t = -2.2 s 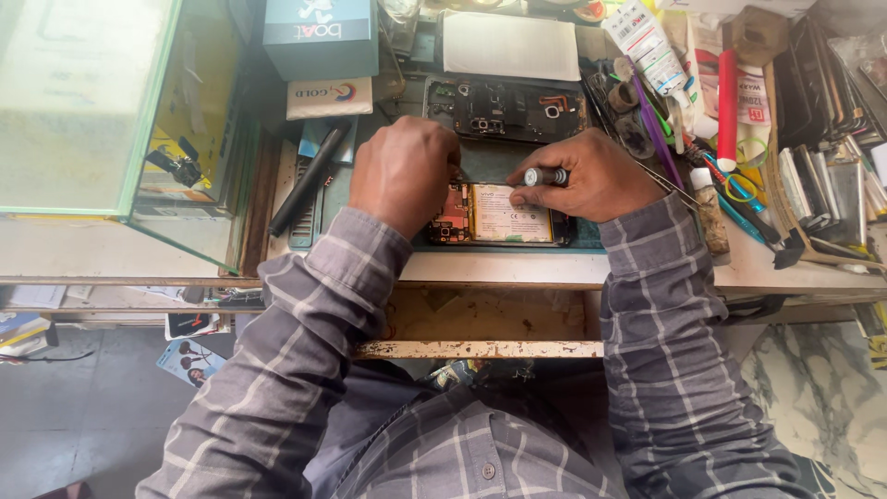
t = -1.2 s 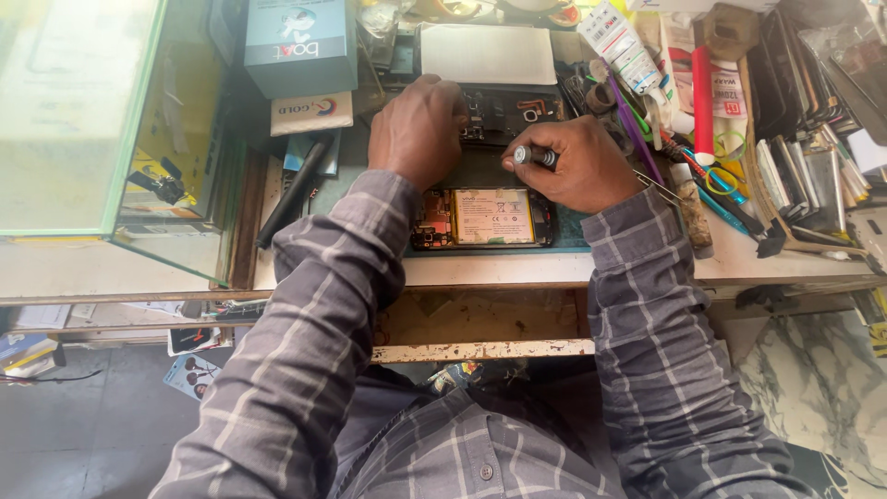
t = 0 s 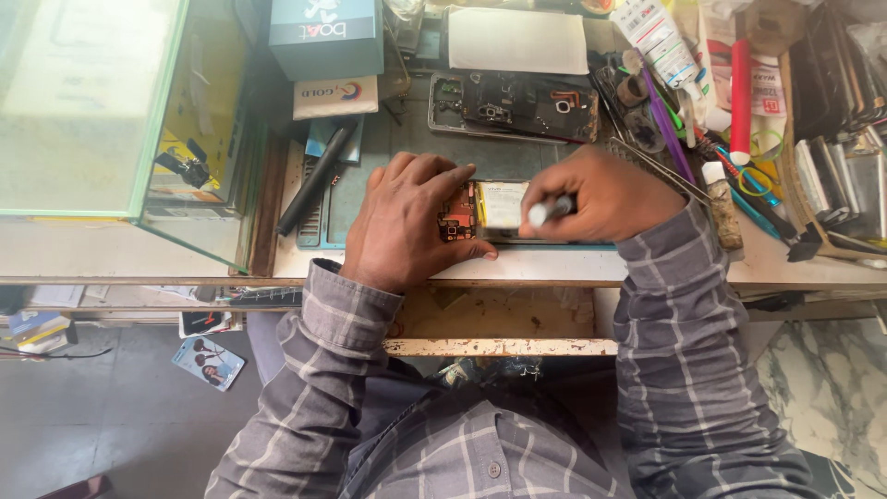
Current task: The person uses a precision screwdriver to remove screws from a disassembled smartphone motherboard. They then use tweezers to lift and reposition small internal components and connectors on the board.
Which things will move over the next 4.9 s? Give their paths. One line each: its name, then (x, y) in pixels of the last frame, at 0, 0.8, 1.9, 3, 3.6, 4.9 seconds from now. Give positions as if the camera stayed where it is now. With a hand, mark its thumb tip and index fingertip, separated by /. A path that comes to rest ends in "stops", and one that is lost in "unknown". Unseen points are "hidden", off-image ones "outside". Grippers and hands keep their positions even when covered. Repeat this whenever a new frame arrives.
silver precision screwdriver: (557, 208) (568, 155) (587, 57) (578, 61) (608, 99) (513, 151)
white and yellow phone battery: (513, 209) (514, 167) (527, 79) (518, 87) (510, 85) (510, 85)
left hand: (492, 262)/(468, 165) (489, 261)/(467, 174) (487, 251)/(471, 176) (488, 254)/(469, 181) (415, 201)/(412, 184) (432, 214)/(422, 187)
right hand: (532, 235)/(533, 225) (525, 193)/(526, 149) (546, 52)/(558, 50) (554, 61)/(558, 48) (577, 91)/(564, 121) (491, 155)/(493, 153)

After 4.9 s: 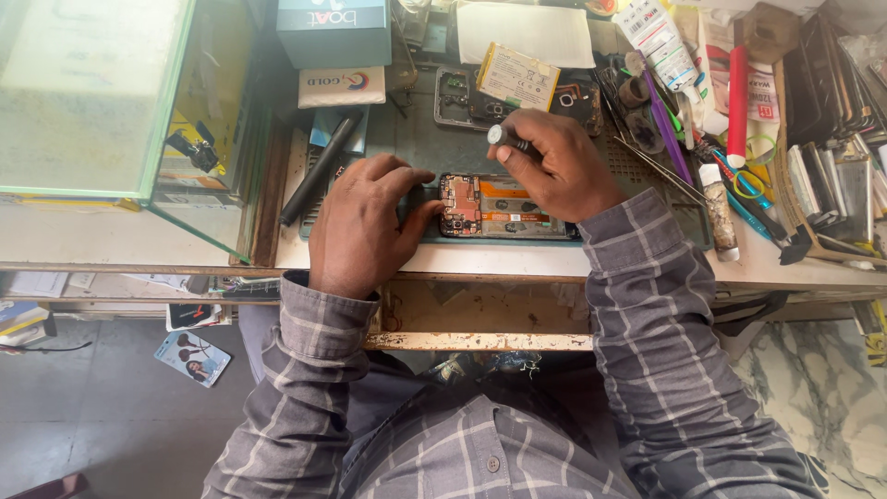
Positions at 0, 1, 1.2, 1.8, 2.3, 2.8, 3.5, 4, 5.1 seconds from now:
silver precision screwdriver: (520, 144) (527, 132) (549, 123) (539, 117) (496, 156) (520, 129) (521, 130) (520, 135) (508, 141)
left hand: (436, 205)/(426, 177) (436, 206)/(426, 180) (437, 206)/(427, 180) (436, 210)/(428, 182) (432, 212)/(431, 189) (434, 210)/(429, 190) (434, 212)/(423, 207) stops
right hand: (497, 148)/(499, 146) (501, 133)/(508, 147) (525, 118)/(516, 133) (507, 134)/(515, 109) (480, 183)/(491, 103) (490, 149)/(539, 73) (490, 149)/(534, 78) (495, 149)/(531, 87) (486, 159)/(520, 98)

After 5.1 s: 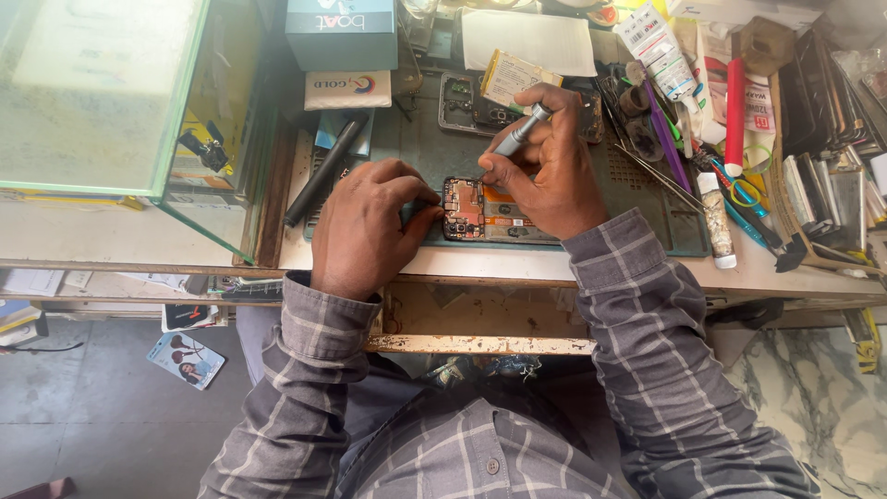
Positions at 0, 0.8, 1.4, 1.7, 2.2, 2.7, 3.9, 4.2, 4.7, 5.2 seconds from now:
left hand: (436, 212)/(427, 201) (436, 211)/(430, 200) (435, 211)/(429, 200) (436, 211)/(428, 200) (434, 212)/(427, 201) (435, 211)/(426, 200) (436, 211)/(428, 200) (436, 211)/(428, 200) (435, 211)/(427, 200) (430, 195)/(422, 194)
right hand: (488, 160)/(522, 100) (489, 159)/(499, 101) (490, 157)/(493, 103) (492, 160)/(495, 97) (492, 153)/(511, 83) (492, 151)/(500, 88) (485, 157)/(497, 100) (483, 158)/(493, 100) (488, 161)/(494, 94) (494, 162)/(497, 94)

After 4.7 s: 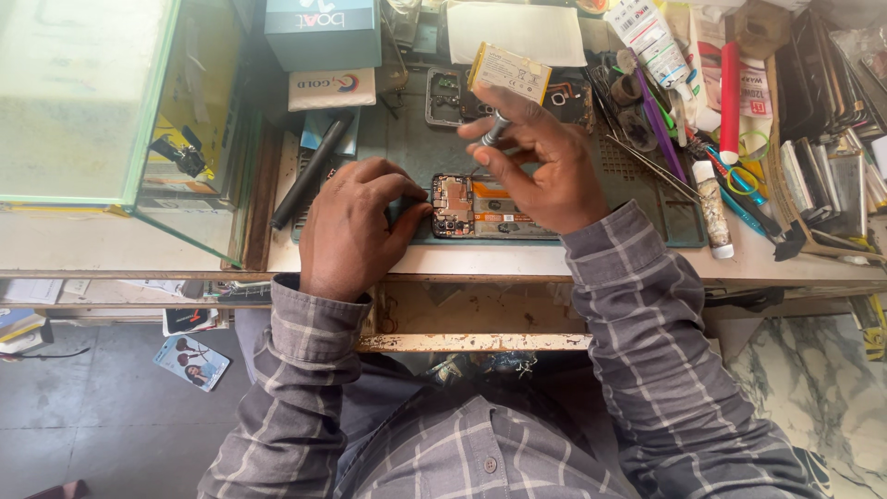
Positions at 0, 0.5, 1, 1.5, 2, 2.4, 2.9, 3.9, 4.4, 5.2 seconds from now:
silver precision screwdriver: (492, 134) (490, 135) (505, 136) (496, 143) (482, 162) (460, 193) (473, 168) (464, 175) (463, 173) (453, 173)
left hand: (425, 210)/(416, 199) (419, 194)/(411, 193) (439, 453)/(473, 470) unknown
right hand: (477, 158)/(480, 89) (484, 158)/(483, 89) (497, 150)/(508, 73) (487, 154)/(496, 87) (469, 178)/(472, 108) (437, 211)/(444, 149) (448, 192)/(467, 119) (442, 198)/(453, 131) (441, 197)/(457, 125) (444, 196)/(432, 131)

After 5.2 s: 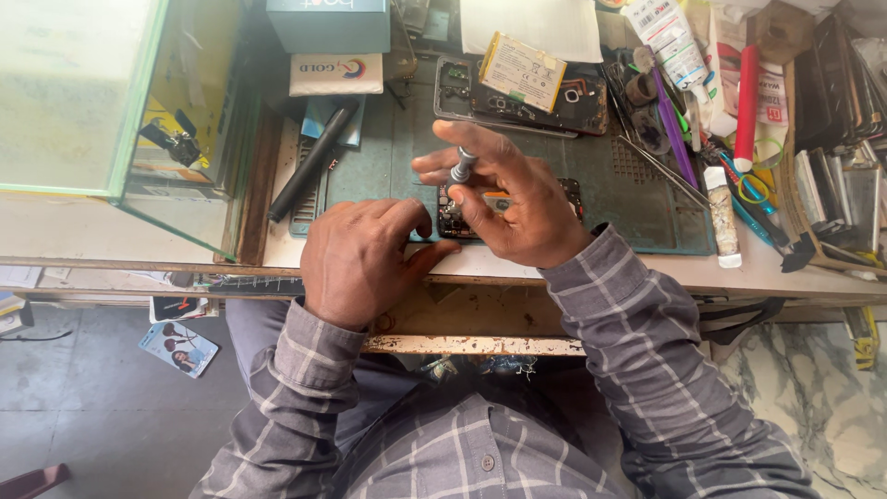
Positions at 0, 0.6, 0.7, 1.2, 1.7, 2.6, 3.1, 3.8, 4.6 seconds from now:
silver precision screwdriver: (460, 172) (466, 168) (468, 164) (468, 165) (468, 164) (526, 111) (637, 65) (557, 113) (502, 196)
left hand: (454, 248)/(413, 234) (457, 249)/(415, 232) (456, 250)/(414, 233) (456, 249)/(413, 233) (454, 250)/(412, 233) (456, 250)/(414, 234) (455, 247)/(413, 233) (448, 237)/(420, 226) (443, 236)/(426, 210)
right hand: (449, 195)/(441, 127) (492, 175)/(453, 118) (468, 180)/(462, 119) (461, 181)/(458, 116) (466, 181)/(463, 121) (516, 126)/(570, 38) (617, 62)/(629, 53) (543, 121)/(540, 144) (477, 226)/(489, 198)

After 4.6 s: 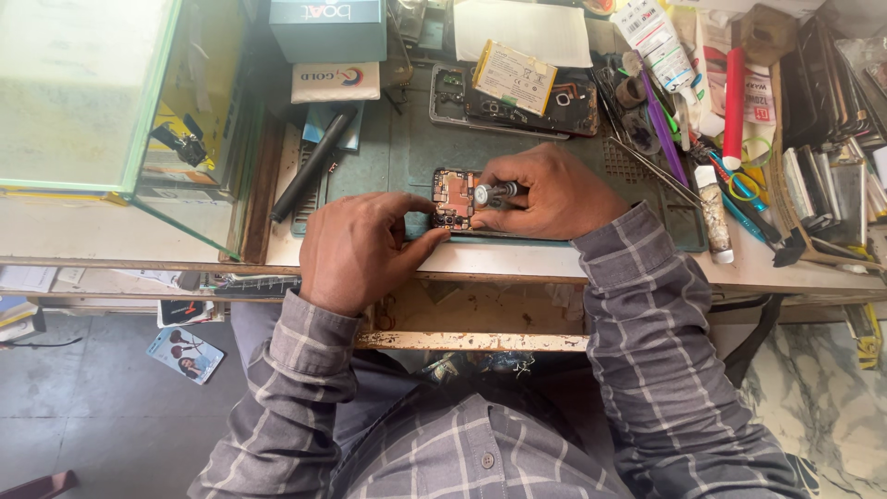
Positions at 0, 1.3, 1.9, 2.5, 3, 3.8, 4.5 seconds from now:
silver precision screwdriver: (500, 193) (496, 159) (516, 136) (603, 168) (611, 172) stops
silver metal tweezers: (653, 168) (653, 168) (653, 168) (671, 173) (677, 175) (634, 105) (512, 173)
right hand: (476, 222)/(488, 195) (480, 157)/(469, 151) (489, 139)/(506, 132) (594, 183)/(603, 172) (668, 185)/(679, 167) (603, 116)/(622, 72) (493, 174)/(512, 173)

